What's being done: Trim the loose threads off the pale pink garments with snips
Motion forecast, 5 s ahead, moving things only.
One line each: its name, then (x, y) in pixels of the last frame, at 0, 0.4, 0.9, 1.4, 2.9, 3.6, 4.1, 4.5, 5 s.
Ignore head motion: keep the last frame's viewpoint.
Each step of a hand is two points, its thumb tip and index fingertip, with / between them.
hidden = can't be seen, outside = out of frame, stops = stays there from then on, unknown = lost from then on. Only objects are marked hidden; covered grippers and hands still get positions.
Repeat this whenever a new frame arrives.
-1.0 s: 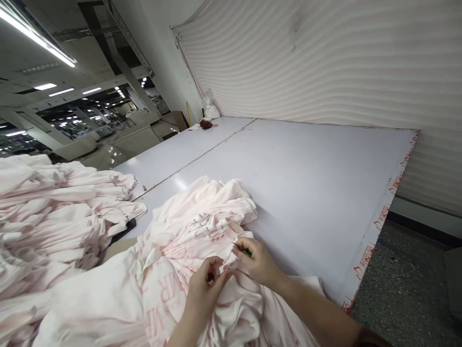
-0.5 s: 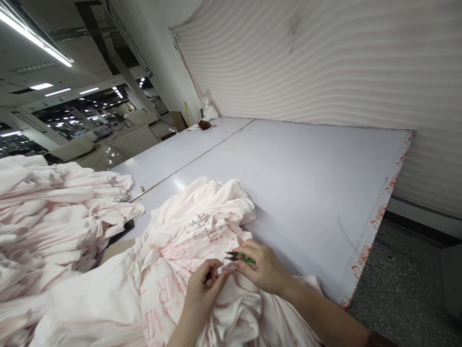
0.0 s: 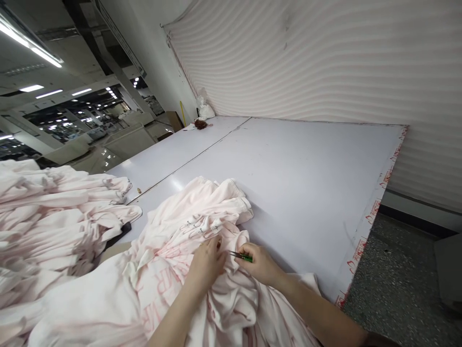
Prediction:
green-handled thread snips: (242, 255) (234, 246) (224, 248) (231, 250) (226, 251) (249, 257) (243, 268) (243, 268) (240, 253)
pale pink garment: (231, 297) (228, 295) (227, 297) (227, 299) (226, 300) (236, 309) (236, 313) (235, 312) (238, 309)
left hand: (223, 254)/(224, 244) (219, 253)/(219, 249) (217, 254)/(220, 250) (220, 257)/(222, 253) (219, 258)/(219, 264) (216, 277)/(223, 281) (215, 279)/(221, 283) (214, 278)/(217, 285) (225, 278)/(227, 280)
right hand: (237, 261)/(238, 263) (232, 250)/(227, 241) (224, 252)/(221, 244) (226, 253)/(221, 250) (226, 253)/(224, 250) (234, 263)/(239, 266) (234, 274)/(227, 268) (237, 274)/(230, 269) (232, 257)/(228, 250)

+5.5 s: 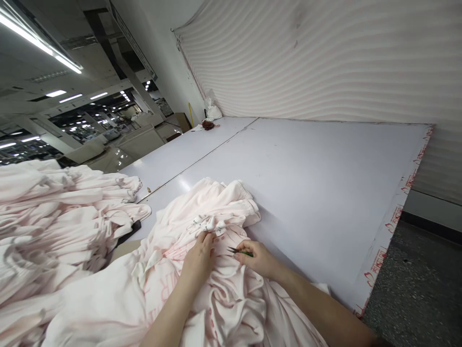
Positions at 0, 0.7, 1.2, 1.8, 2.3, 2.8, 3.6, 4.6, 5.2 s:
green-handled thread snips: (241, 252) (227, 248) (228, 249) (224, 244) (237, 248) (229, 248) (234, 247) (245, 253) (240, 269)
pale pink garment: (235, 301) (231, 298) (232, 298) (232, 293) (232, 295) (231, 297) (231, 296) (237, 302) (240, 313)
left hand: (209, 249)/(218, 239) (217, 246)/(211, 246) (211, 251)/(211, 252) (217, 252)/(212, 247) (219, 245)/(217, 252) (217, 246)/(216, 252) (217, 247)/(215, 255) (220, 271)/(224, 269) (213, 271)/(218, 273)
right hand: (234, 255)/(234, 254) (224, 249)/(220, 247) (222, 251)/(218, 246) (213, 250)/(216, 246) (228, 255)/(227, 245) (224, 251)/(221, 246) (227, 250)/(223, 245) (232, 258)/(236, 263) (231, 276)/(228, 271)

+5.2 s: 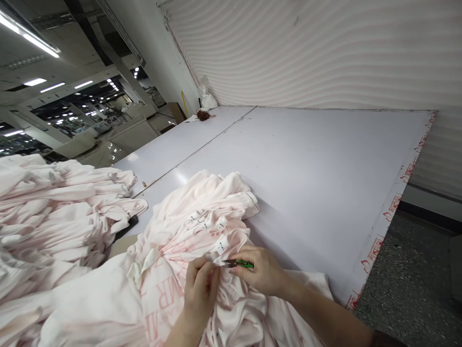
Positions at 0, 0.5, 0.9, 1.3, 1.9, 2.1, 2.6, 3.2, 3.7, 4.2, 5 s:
green-handled thread snips: (239, 263) (234, 263) (236, 260) (240, 259) (237, 246) (236, 253) (235, 243) (243, 252) (240, 261) (235, 238) (238, 233)
pale pink garment: (240, 306) (237, 307) (238, 306) (238, 307) (237, 300) (234, 298) (232, 294) (237, 301) (238, 307) (242, 305) (231, 282)
left hand: (212, 266)/(216, 268) (212, 269)/(218, 272) (213, 271)/(218, 277) (213, 274)/(219, 278) (206, 261)/(207, 252) (215, 249)/(223, 238) (212, 252)/(220, 242) (212, 264)/(218, 265) (215, 267)/(222, 269) (226, 280)/(230, 285) (223, 235)/(222, 239)
right hand: (231, 270)/(227, 265) (227, 270)/(222, 263) (228, 267)/(222, 265) (227, 267)/(224, 263) (229, 247)/(229, 245) (235, 255)/(229, 252) (227, 251)/(223, 239) (236, 256)/(228, 254) (235, 265)/(228, 262) (228, 250)/(225, 235) (232, 236)/(229, 231)

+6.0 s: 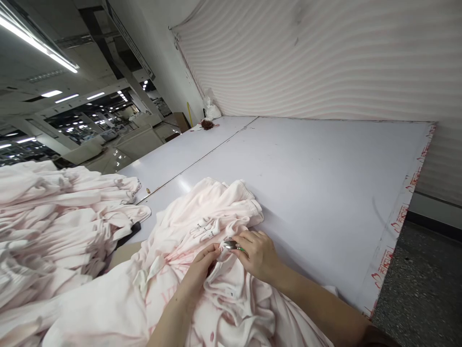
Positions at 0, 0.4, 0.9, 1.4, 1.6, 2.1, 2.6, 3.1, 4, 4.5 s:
green-handled thread snips: (233, 246) (239, 246) (240, 245) (244, 251) (252, 261) (245, 239) (244, 239) (243, 245) (247, 254) (236, 251)
pale pink garment: (235, 298) (235, 297) (235, 296) (243, 302) (246, 309) (248, 303) (241, 295) (244, 300) (244, 305) (238, 299)
left hand: (224, 249)/(219, 257) (222, 249)/(220, 255) (217, 249)/(224, 253) (224, 268)/(225, 269) (221, 275)/(229, 275) (231, 271)/(232, 278) (222, 248)/(224, 250) (223, 260)/(228, 262) (222, 264)/(228, 265) (219, 253)/(214, 245)
right hand: (232, 249)/(231, 243) (231, 250)/(228, 242) (234, 246)/(230, 243) (236, 255)/(235, 257) (243, 267)/(238, 261) (240, 249)/(236, 238) (237, 241)/(234, 234) (232, 246)/(237, 252) (241, 258)/(234, 255) (231, 256)/(229, 248)

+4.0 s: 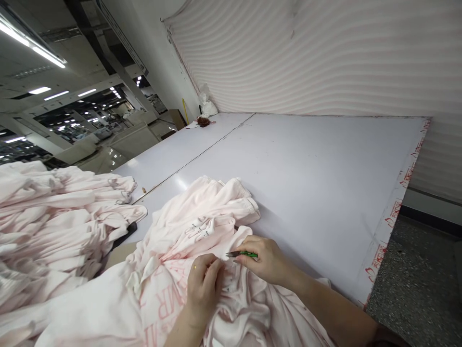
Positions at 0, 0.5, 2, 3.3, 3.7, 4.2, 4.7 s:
green-handled thread snips: (243, 254) (232, 250) (219, 226) (214, 236) (209, 241) (211, 243) (205, 244)
pale pink garment: (240, 305) (233, 299) (218, 276) (219, 283) (219, 284) (217, 287) (216, 288)
left hand: (218, 264)/(224, 265) (214, 253)/(210, 245) (205, 237)/(204, 244) (205, 241)/(200, 237) (201, 248)/(197, 241) stops
right hand: (237, 258)/(230, 255) (227, 255)/(225, 248) (207, 230)/(209, 233) (208, 242)/(203, 232) (207, 239)/(201, 241) (210, 246)/(205, 242) (208, 245)/(202, 240)

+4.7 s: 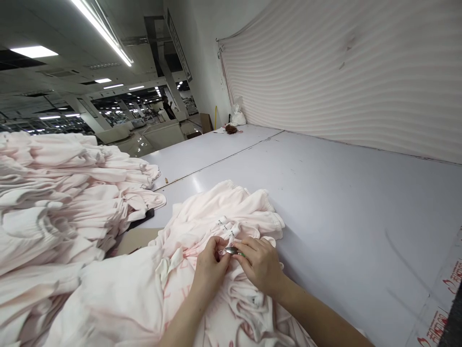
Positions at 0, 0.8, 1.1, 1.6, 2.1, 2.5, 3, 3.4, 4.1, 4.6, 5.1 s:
green-handled thread snips: (234, 251) (259, 260) (256, 266) (250, 232) (243, 238) (249, 238) (250, 233) (248, 240) (244, 240) (241, 243) (248, 237)
pale pink garment: (243, 304) (253, 306) (254, 312) (252, 296) (243, 285) (244, 285) (249, 292) (245, 289) (241, 284) stops
left hand: (229, 254)/(226, 247) (230, 267)/(236, 269) (229, 271)/(236, 273) (227, 253)/(228, 247) (230, 234)/(227, 228) (232, 241)/(228, 234) (241, 262)/(240, 268) (231, 242)/(230, 237) (239, 241)/(234, 249) (231, 240)/(231, 242) (218, 258)/(213, 241)
right hand: (237, 253)/(231, 245) (251, 265)/(249, 260) (251, 269)/(245, 267) (246, 235)/(243, 234) (240, 242)/(236, 231) (243, 238)/(238, 234) (245, 235)/(240, 231) (243, 242)/(238, 241) (239, 240)/(237, 242) (237, 242)/(235, 241) (240, 240)/(240, 239)

